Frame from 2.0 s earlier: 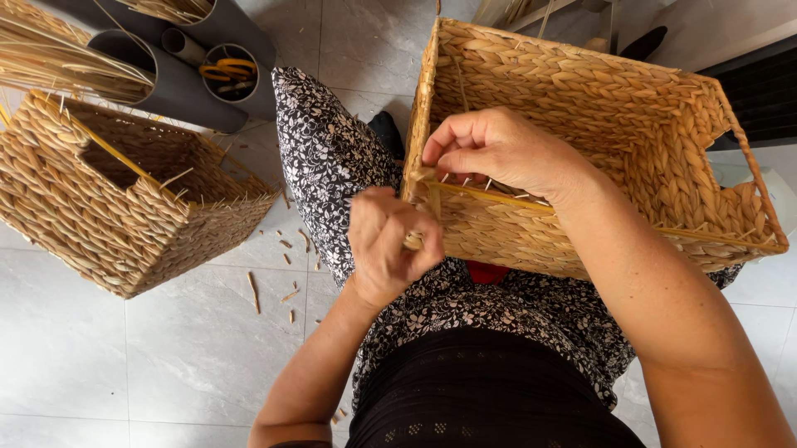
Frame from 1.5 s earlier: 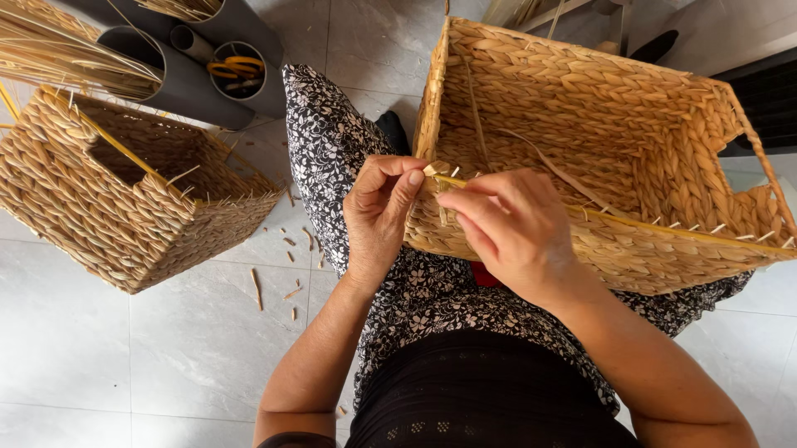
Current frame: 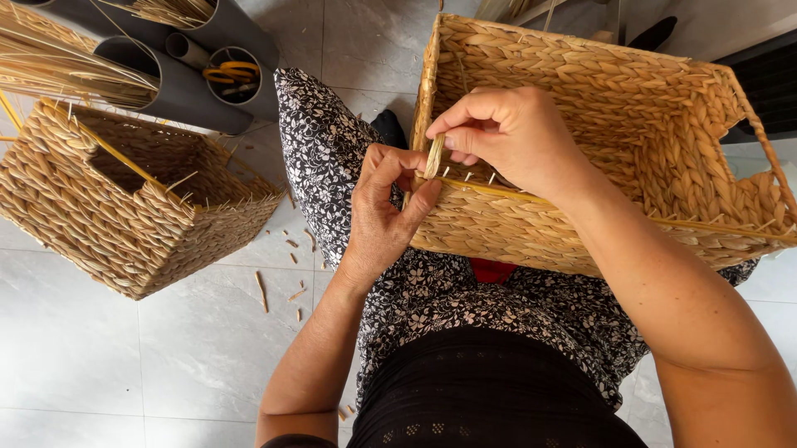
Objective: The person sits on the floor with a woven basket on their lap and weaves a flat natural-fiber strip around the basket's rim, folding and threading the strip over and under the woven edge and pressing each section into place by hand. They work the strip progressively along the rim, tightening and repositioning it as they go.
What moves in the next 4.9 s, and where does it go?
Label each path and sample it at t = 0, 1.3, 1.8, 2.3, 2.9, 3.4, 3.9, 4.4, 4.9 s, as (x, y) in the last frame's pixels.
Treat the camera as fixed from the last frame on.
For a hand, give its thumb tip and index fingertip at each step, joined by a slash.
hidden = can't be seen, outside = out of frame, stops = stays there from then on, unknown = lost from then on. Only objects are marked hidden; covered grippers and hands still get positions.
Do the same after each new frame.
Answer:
short flat fiber strip: (433, 157) (430, 175) (430, 175) (430, 186) (436, 197) (443, 165) (443, 148) (437, 170) (438, 174)
left hand: (438, 186)/(428, 167) (433, 193)/(420, 185) (429, 194)/(423, 192) (430, 206)/(421, 202) (418, 182)/(430, 165) (440, 186)/(434, 166) (434, 167)/(432, 171) (444, 195)/(436, 173) (440, 195)/(431, 172)
right hand: (446, 134)/(434, 131) (437, 175)/(431, 175) (436, 176)/(442, 180) (462, 122)/(456, 118) (442, 220)/(445, 224) (449, 148)/(460, 152) (453, 148)/(444, 135) (451, 160)/(441, 156) (454, 167)/(448, 164)

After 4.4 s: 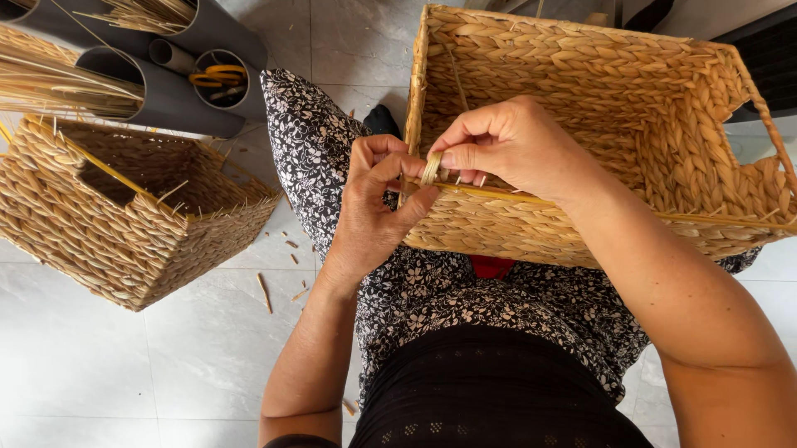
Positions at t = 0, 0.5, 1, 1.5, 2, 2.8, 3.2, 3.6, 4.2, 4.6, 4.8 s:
short flat fiber strip: (431, 168) (433, 173) (431, 176) (428, 181) (441, 177) (444, 203) (441, 197) (441, 180) (432, 164) (424, 181) (423, 201)
left hand: (439, 194)/(430, 172) (435, 194)/(424, 171) (437, 195)/(423, 176) (435, 196)/(423, 172) (435, 171)/(427, 168) (440, 166)/(427, 168) (421, 189)/(425, 172) (433, 190)/(431, 178) (427, 177)/(418, 173) (409, 193)/(407, 172) (406, 202)/(402, 192)
right hand: (445, 157)/(435, 154) (448, 165)/(442, 161) (443, 176)/(445, 174) (440, 179)/(435, 176) (457, 193)/(464, 183) (457, 212)/(460, 208) (445, 211)/(453, 208) (449, 170)/(456, 171) (425, 191)/(438, 178) (418, 193)/(427, 191) (416, 214)/(424, 203)

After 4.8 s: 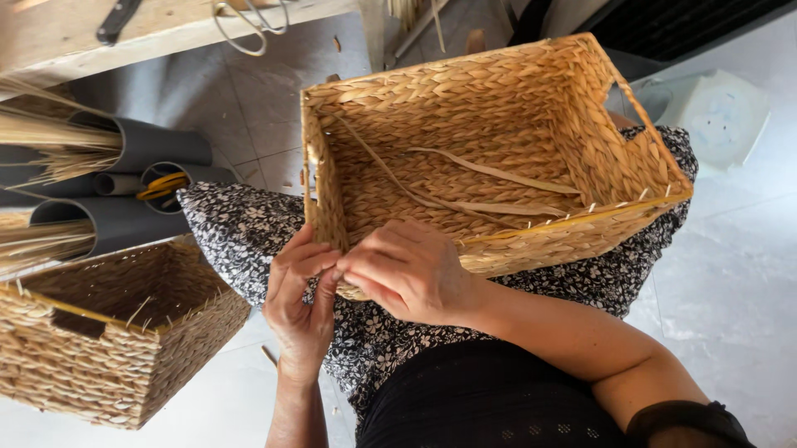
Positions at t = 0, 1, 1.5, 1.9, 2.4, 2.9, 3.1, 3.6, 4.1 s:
rectangular woven basket: (483, 168) (471, 163) (469, 185) (469, 185) (469, 185) (469, 185) (465, 179) (463, 171) (470, 169)
short flat fiber strip: (340, 270) (354, 284) (346, 275) (346, 275) (346, 275) (346, 275) (346, 275) (346, 275) (347, 284)
long flat fiber strip: (496, 172) (481, 144) (577, 128) (621, 195) (573, 204) (556, 295) (407, 250) (372, 238) (373, 241)
left hand: (343, 264)/(337, 256) (358, 271)/(350, 265) (471, 264)/(450, 212) (554, 306)/(546, 279) (523, 300)/(519, 279) (328, 267)/(325, 257) (338, 245)/(337, 233) (346, 246)/(354, 229) (366, 237)/(354, 229)
right hand: (347, 277)/(348, 267) (452, 142)/(438, 135) (614, 80)/(625, 12) (704, 119)/(673, 102) (600, 164)/(561, 140) (573, 249)/(570, 227) (420, 248)/(417, 240) (392, 235)/(390, 225) (379, 263)/(374, 255)

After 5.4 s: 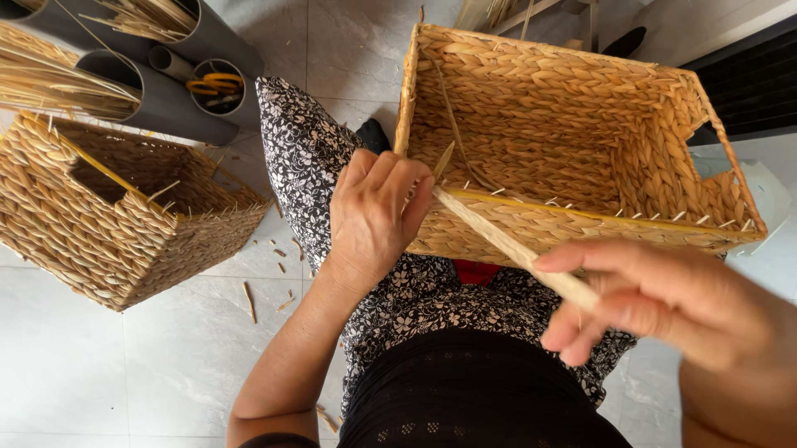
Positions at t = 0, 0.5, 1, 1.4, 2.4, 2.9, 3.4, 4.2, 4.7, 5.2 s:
rectangular woven basket: (570, 152) (572, 155) (573, 156) (575, 157) (578, 157) (580, 157) (583, 157) (576, 153) (580, 155) (586, 158)
long flat fiber strip: (511, 246) (462, 79) (463, 78) (452, 83) (427, 94) (423, 89) (420, 128) (438, 312) (534, 309) (492, 65)
left hand: (429, 180)/(419, 178) (426, 180)/(420, 177) (424, 179)/(415, 174) (417, 201)/(414, 183) (424, 197)/(411, 175) (415, 188)/(407, 177) (417, 178)/(409, 176) (420, 180)/(411, 182) (416, 193)/(426, 181) (426, 191)/(432, 185)
right hand: (611, 297)/(553, 258) outside unknown

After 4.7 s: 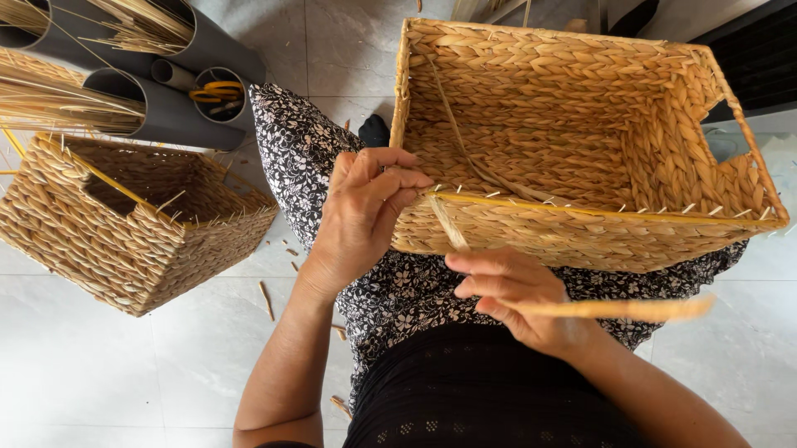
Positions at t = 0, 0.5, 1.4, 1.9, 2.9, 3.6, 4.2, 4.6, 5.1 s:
long flat fiber strip: (536, 306) (479, 59) (467, 86) (466, 101) (452, 115) (452, 120) (438, 115) (440, 147) (448, 323)
left hand: (412, 192)/(421, 181) (423, 190)/(429, 183) (425, 194)/(432, 183) (431, 201)/(429, 182) (438, 199)/(432, 186) (432, 206)/(420, 183) (427, 188)/(418, 184) (427, 178)/(420, 177) (432, 177)/(422, 177)
right hand: (475, 307)/(464, 290) (454, 88)/(443, 100) (489, 51)/(472, 75) (471, 75)/(460, 89) (464, 91)/(453, 102) (461, 92)/(450, 108) (459, 133)/(467, 129) (433, 235)/(435, 232) (455, 256)/(432, 243)

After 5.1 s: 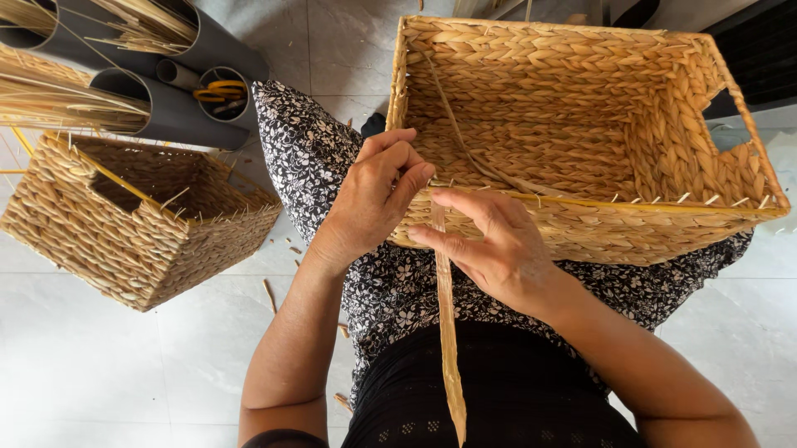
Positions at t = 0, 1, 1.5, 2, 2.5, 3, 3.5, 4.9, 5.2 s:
long flat fiber strip: (447, 317) (464, 83) (453, 103) (446, 115) (441, 148) (438, 251) (452, 220) (456, 101) (481, 94)
left hand: (430, 171)/(421, 172) (429, 198)/(426, 180) (428, 195)/(424, 180) (426, 200)/(419, 178) (427, 189)/(426, 175) (428, 179)/(420, 177) (427, 181)/(421, 173) (437, 175)/(444, 172) (438, 170)/(442, 173)
right hand: (454, 251)/(430, 237) (477, 40)/(477, 30) (456, 56)/(452, 63) (450, 67)/(438, 84) (461, 138)/(462, 121) (435, 331)/(437, 325) (454, 268)/(451, 255) (478, 19)/(474, 38) (492, 55)/(476, 65)

